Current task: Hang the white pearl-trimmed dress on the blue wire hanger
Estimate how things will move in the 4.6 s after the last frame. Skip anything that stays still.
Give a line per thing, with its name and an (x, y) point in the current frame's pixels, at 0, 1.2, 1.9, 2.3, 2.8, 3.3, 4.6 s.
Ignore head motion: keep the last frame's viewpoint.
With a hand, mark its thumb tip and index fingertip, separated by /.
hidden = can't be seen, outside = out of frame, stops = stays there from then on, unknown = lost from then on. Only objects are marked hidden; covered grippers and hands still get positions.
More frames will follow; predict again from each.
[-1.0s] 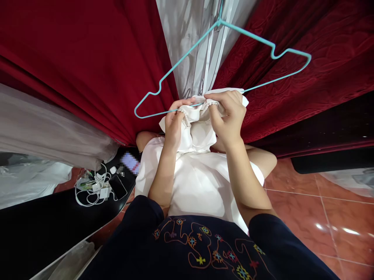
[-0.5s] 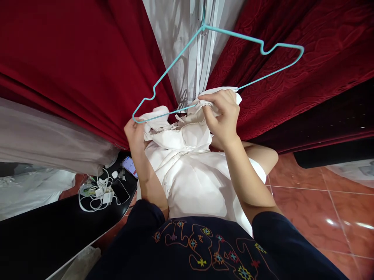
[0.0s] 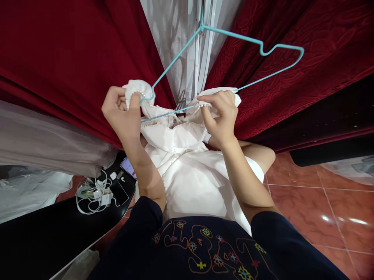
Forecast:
blue wire hanger: (209, 70) (210, 68) (203, 67) (202, 68) (200, 68) (197, 67) (200, 68)
left hand: (136, 90)/(131, 100) (172, 107)/(180, 115) (146, 101)/(160, 117) (149, 104)/(158, 116) (146, 100)/(156, 116) (147, 101)/(156, 115) (159, 107)/(144, 95)
right hand: (203, 105)/(197, 103) (202, 107)/(196, 102) (229, 103)/(231, 106) (296, 75)/(290, 88) (259, 63)/(263, 75) (221, 96)/(235, 96) (204, 106)/(199, 106)

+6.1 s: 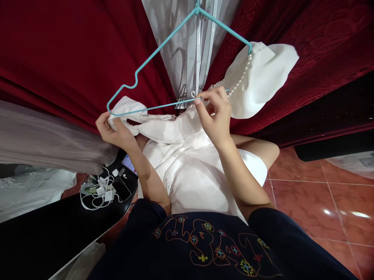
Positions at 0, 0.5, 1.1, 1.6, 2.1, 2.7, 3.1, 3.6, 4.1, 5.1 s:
blue wire hanger: (194, 56) (195, 57) (189, 59) (191, 59) (202, 56) (203, 59) (204, 59) (202, 57) (203, 59) (206, 56)
left hand: (117, 119)/(114, 115) (161, 107)/(167, 101) (158, 104)/(162, 102) (156, 105)/(162, 101) (160, 104)/(164, 101) (172, 109)/(172, 107) (124, 115)/(124, 113) (111, 98)/(109, 91) (131, 91)/(134, 74) (169, 100)/(172, 101)
right hand: (198, 100)/(194, 101) (198, 102)/(195, 100) (245, 72)/(257, 52) (323, 61)/(295, 73) (268, 108)/(234, 94) (209, 97)/(202, 99) (208, 97)/(204, 99) (203, 99)/(200, 101) (202, 101)/(199, 102) (206, 102)/(203, 102)

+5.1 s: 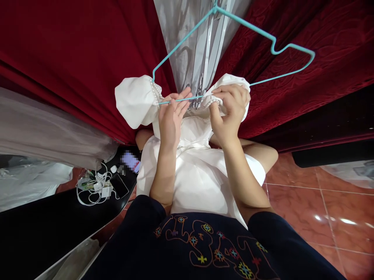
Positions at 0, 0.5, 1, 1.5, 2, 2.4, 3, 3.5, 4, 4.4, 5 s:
blue wire hanger: (216, 54) (213, 56) (212, 56) (203, 57) (203, 59) (203, 58) (205, 57) (205, 58) (196, 58) (201, 57) (198, 58)
left hand: (175, 97)/(178, 99) (169, 101)/(168, 103) (167, 99)/(164, 101) (163, 97)/(161, 101) (166, 98)/(163, 102) (181, 105)/(185, 109) (147, 87)/(145, 71) (110, 92)/(106, 85) (130, 111)/(128, 109) (146, 106)/(145, 101) (161, 102)/(170, 104)
right hand: (212, 102)/(209, 102) (253, 100)/(251, 110) (313, 69)/(317, 84) (246, 79)/(258, 79) (206, 101)/(202, 101) (208, 98)/(203, 100) (209, 97)/(208, 102) (208, 98)/(208, 103) (203, 101)/(202, 105) (206, 100)/(205, 104) (205, 101)/(205, 104)

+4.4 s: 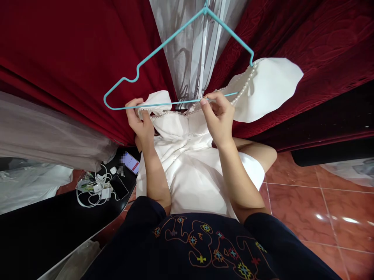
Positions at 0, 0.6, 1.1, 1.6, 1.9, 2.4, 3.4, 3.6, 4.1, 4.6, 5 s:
blue wire hanger: (198, 59) (194, 60) (188, 58) (183, 59) (192, 59) (203, 57) (211, 58) (212, 58) (214, 60) (207, 58) (203, 60)
left hand: (144, 107)/(143, 103) (158, 103)/(168, 105) (154, 102)/(163, 105) (148, 105)/(158, 106) (153, 104)/(160, 105) (156, 101)/(164, 103) (114, 82)/(113, 69) (142, 65)/(136, 61) (174, 99)/(183, 103) (145, 96)/(159, 110) (142, 95)/(156, 110)
right hand: (203, 101)/(202, 105) (202, 102)/(202, 105) (242, 84)/(272, 52) (286, 58)/(271, 59) (277, 88)/(268, 91) (218, 104)/(211, 96) (223, 101)/(216, 98) (224, 101)/(216, 98) (222, 101)/(217, 99) (248, 113)/(262, 105) (305, 73)/(333, 66)

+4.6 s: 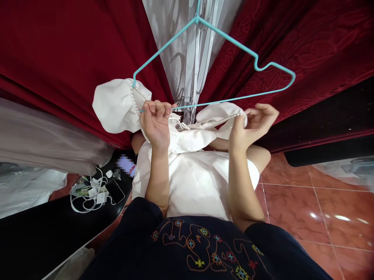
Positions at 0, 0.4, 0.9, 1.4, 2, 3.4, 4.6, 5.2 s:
blue wire hanger: (200, 65) (196, 67) (196, 67) (194, 69) (191, 70) (190, 74) (198, 71) (196, 69)
white pearl-trimmed dress: (192, 160) (192, 160) (192, 159) (187, 159) (187, 161) (182, 161) (190, 159) (188, 160)
left hand: (141, 101)/(155, 114) (138, 100)/(151, 115) (133, 96)/(150, 112) (135, 98)/(152, 112) (139, 96)/(150, 113) (146, 100)/(155, 115) (105, 96)/(111, 87) (158, 106)/(162, 102)
right hand: (241, 117)/(254, 110) (293, 80)/(316, 74) (279, 78)/(300, 70) (239, 74)/(259, 72) (192, 117)/(192, 107) (198, 114)/(197, 110) (202, 103)/(202, 109) (200, 102)/(200, 108)

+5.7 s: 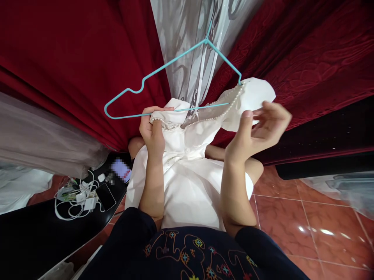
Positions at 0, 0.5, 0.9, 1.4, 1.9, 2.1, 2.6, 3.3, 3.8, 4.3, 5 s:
blue wire hanger: (196, 79) (191, 82) (195, 83) (208, 82) (203, 82) (205, 83) (205, 83) (204, 83) (207, 83) (207, 81) (203, 84)
left hand: (160, 114)/(160, 113) (154, 117)/(155, 114) (155, 116)/(155, 114) (162, 114)/(162, 113) (161, 120)/(157, 114) (143, 121)/(137, 116) (114, 101)/(108, 93) (124, 93)/(121, 86) (159, 98)/(153, 94) (159, 105)/(177, 109) (157, 103)/(167, 119)
right hand: (243, 114)/(259, 103) (248, 93)/(248, 91) (292, 98)/(282, 96) (239, 118)/(231, 111) (212, 115)/(206, 116) (214, 114)/(208, 115) (215, 115)/(209, 116) (213, 117)/(206, 115) (217, 115)/(210, 115) (213, 117)/(207, 115) unknown

